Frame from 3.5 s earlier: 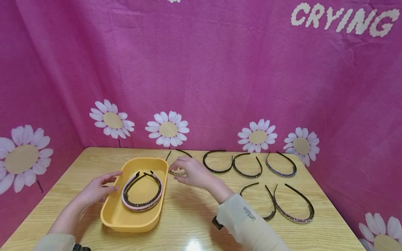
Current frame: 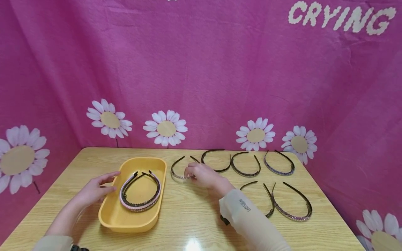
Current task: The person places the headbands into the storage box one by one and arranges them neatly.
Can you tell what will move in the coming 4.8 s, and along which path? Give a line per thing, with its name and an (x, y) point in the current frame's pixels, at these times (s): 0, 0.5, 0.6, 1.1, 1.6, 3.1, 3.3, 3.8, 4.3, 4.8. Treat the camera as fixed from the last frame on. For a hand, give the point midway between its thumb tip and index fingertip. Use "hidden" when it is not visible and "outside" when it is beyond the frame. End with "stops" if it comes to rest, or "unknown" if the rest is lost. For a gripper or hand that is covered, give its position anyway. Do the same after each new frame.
gold glitter headband: (185, 169) (181, 163) (180, 163) (175, 160) (166, 160) (138, 185) (138, 187) stops
right hand: (191, 175) (189, 171) (188, 170) (181, 169) (173, 170) (147, 195) (147, 196) stops

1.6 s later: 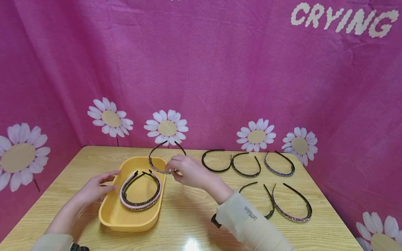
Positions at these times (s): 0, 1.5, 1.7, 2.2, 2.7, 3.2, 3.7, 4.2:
gold glitter headband: (166, 160) (138, 184) (138, 186) stops
right hand: (174, 170) (147, 195) (147, 195) (147, 196) (146, 198) (146, 198) (150, 193) (160, 185)

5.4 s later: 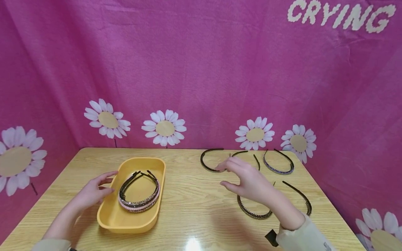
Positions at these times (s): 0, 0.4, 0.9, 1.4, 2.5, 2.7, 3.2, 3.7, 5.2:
dark gray beaded headband: (255, 202) (255, 202) (255, 202) (254, 200) (252, 198) (251, 196) (251, 192) (246, 186) (214, 156)
right hand: (220, 175) (235, 179) (244, 194) (248, 207) (248, 206) (248, 202) (251, 195) (248, 187) (221, 163)

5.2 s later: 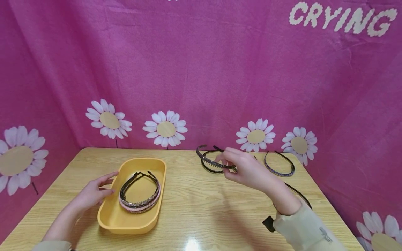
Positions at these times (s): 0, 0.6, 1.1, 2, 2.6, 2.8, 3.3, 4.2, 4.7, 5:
dark gray beaded headband: (215, 158) (195, 153) (181, 152) (151, 163) (141, 177) (140, 183) (139, 186) stops
right hand: (222, 164) (206, 162) (192, 160) (162, 173) (149, 187) (146, 192) (144, 196) (141, 199) (143, 197) (146, 194)

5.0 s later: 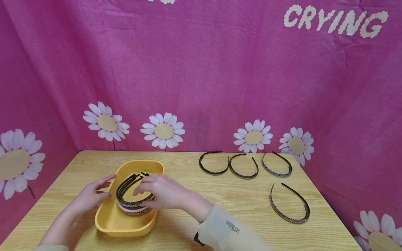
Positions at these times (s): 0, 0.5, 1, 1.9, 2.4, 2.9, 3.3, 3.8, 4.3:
right hand: (144, 196) (157, 188) (173, 181) (203, 172) (211, 166) (213, 167) (214, 169) stops

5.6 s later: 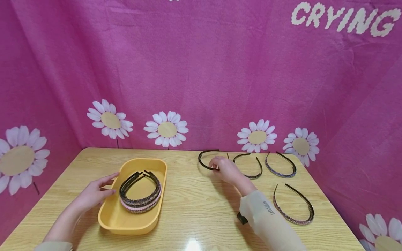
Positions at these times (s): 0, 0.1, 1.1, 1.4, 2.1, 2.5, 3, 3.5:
black beaded headband: (213, 160) (212, 158) (203, 150) (199, 147) (177, 145) (160, 150) (143, 165) (140, 177)
right hand: (214, 167) (214, 166) (208, 159) (204, 158) (188, 159) (173, 166) (159, 178) (155, 186)

